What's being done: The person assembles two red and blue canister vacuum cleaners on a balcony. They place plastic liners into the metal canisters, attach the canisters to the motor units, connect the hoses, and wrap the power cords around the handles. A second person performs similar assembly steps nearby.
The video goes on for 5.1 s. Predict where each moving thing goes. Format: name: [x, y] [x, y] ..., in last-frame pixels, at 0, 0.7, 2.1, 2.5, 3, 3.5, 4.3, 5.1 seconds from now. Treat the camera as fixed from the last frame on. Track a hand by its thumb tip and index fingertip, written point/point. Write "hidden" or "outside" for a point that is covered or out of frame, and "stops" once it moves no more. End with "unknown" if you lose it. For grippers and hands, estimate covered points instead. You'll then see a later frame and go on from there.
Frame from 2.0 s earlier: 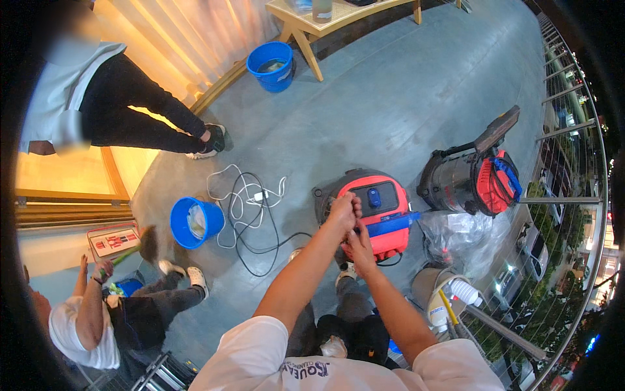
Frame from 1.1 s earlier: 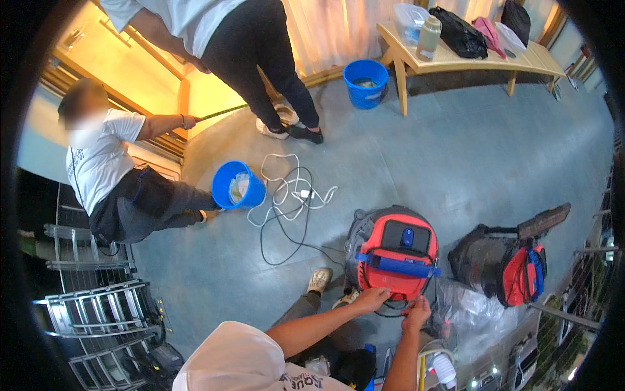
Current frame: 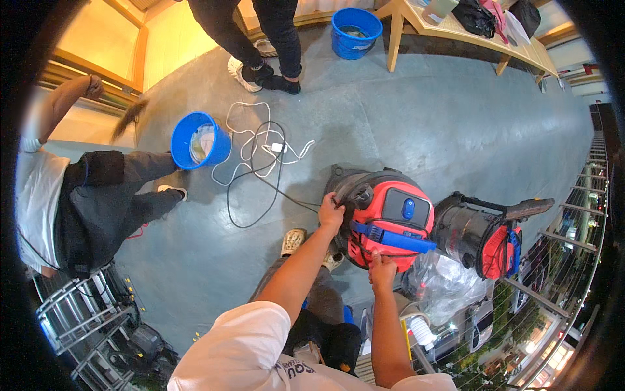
black power cord: [355, 239] [385, 217] [376, 282] [368, 266] [497, 217] [422, 223] [406, 242] [410, 239]
red and blue canister vacuum: [385, 221] [385, 221] [394, 222] [404, 221] [412, 230] [409, 220] [417, 233] [418, 238]
left hand: [343, 207]/[335, 195] [387, 229]/[385, 211] [315, 298]/[312, 292] [281, 280]/[275, 275] [525, 242]/[514, 233] [436, 218]/[438, 206] [397, 200]/[399, 199] [401, 186]/[402, 186]
right hand: [374, 251]/[374, 266] [386, 198]/[381, 193] [440, 255]/[440, 249] [446, 254]/[449, 249] [445, 249]/[442, 244] [444, 259]/[444, 255] [441, 276]/[445, 274] [441, 283]/[445, 275]

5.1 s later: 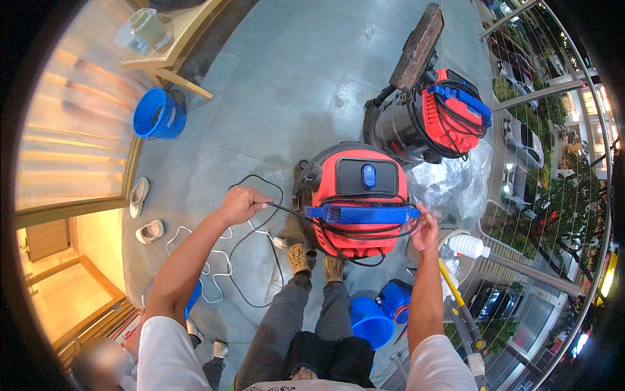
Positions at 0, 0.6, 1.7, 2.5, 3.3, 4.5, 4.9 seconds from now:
black power cord: [332, 229] [314, 224] [378, 197] [345, 181] [335, 232] [327, 228] [365, 233]
left hand: [266, 208]/[270, 203] [264, 190]/[266, 188] [401, 187]/[404, 175] [225, 160]/[220, 167] [271, 217]/[270, 215] [283, 176]/[279, 169] [375, 168]/[368, 143]
right hand: [420, 217]/[418, 204] [405, 224]/[411, 205] [404, 217]/[419, 198] [422, 217]/[416, 205] [393, 244]/[394, 238] [398, 237]/[404, 235] [422, 224]/[429, 219]

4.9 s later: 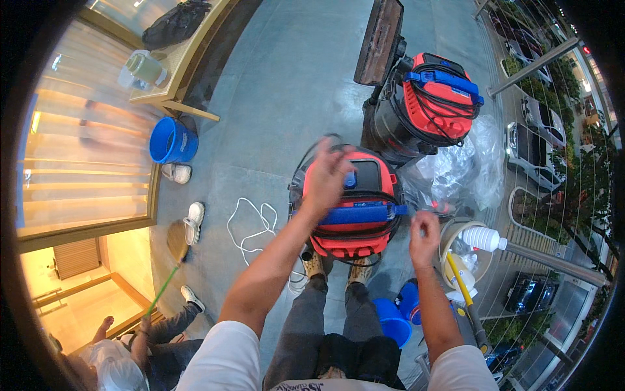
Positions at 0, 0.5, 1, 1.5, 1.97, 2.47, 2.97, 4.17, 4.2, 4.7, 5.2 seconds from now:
black power cord: [342, 233] [363, 194] [353, 158] [331, 236] [332, 233] [342, 234] [389, 198] [397, 203] [396, 203] [389, 217] [361, 234]
left hand: [344, 168]/[336, 145] [374, 224]/[384, 206] [292, 128]/[279, 134] [258, 238]/[254, 236] [284, 196]/[281, 193] [303, 152]/[298, 135] [383, 198]/[394, 179] [399, 210]/[414, 193] [399, 207]/[414, 192] [392, 193]/[399, 187] [358, 320]/[357, 320]
right hand: [412, 219]/[418, 213] [377, 158]/[370, 159] [423, 200]/[427, 199] [397, 237]/[400, 229] [396, 228]/[406, 215] [401, 213]/[408, 202] [407, 211]/[404, 201] [407, 205]/[406, 196] [407, 205]/[406, 197] [395, 233]/[396, 227] [367, 246]/[380, 229]

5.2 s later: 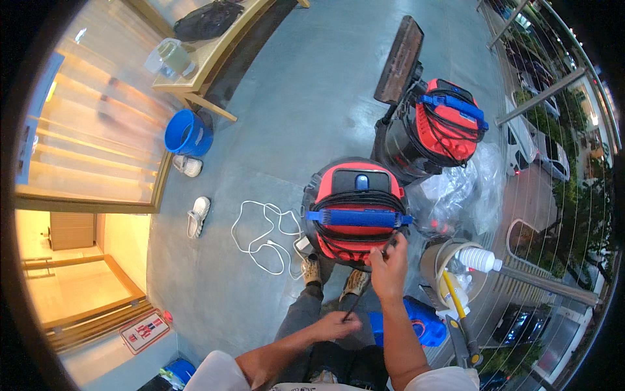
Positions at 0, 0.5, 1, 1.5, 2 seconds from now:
black power cord: [366, 238] [344, 204] [345, 202] [351, 203] [344, 202]
left hand: [355, 322]/[353, 323] [261, 241]/[259, 238] [304, 175]/[305, 172] [293, 208]/[300, 216] [303, 185]/[297, 178]
right hand: [372, 247]/[385, 233] [346, 238]/[352, 234] [343, 229]/[345, 207] [349, 230]/[352, 209] [352, 231]/[352, 209]

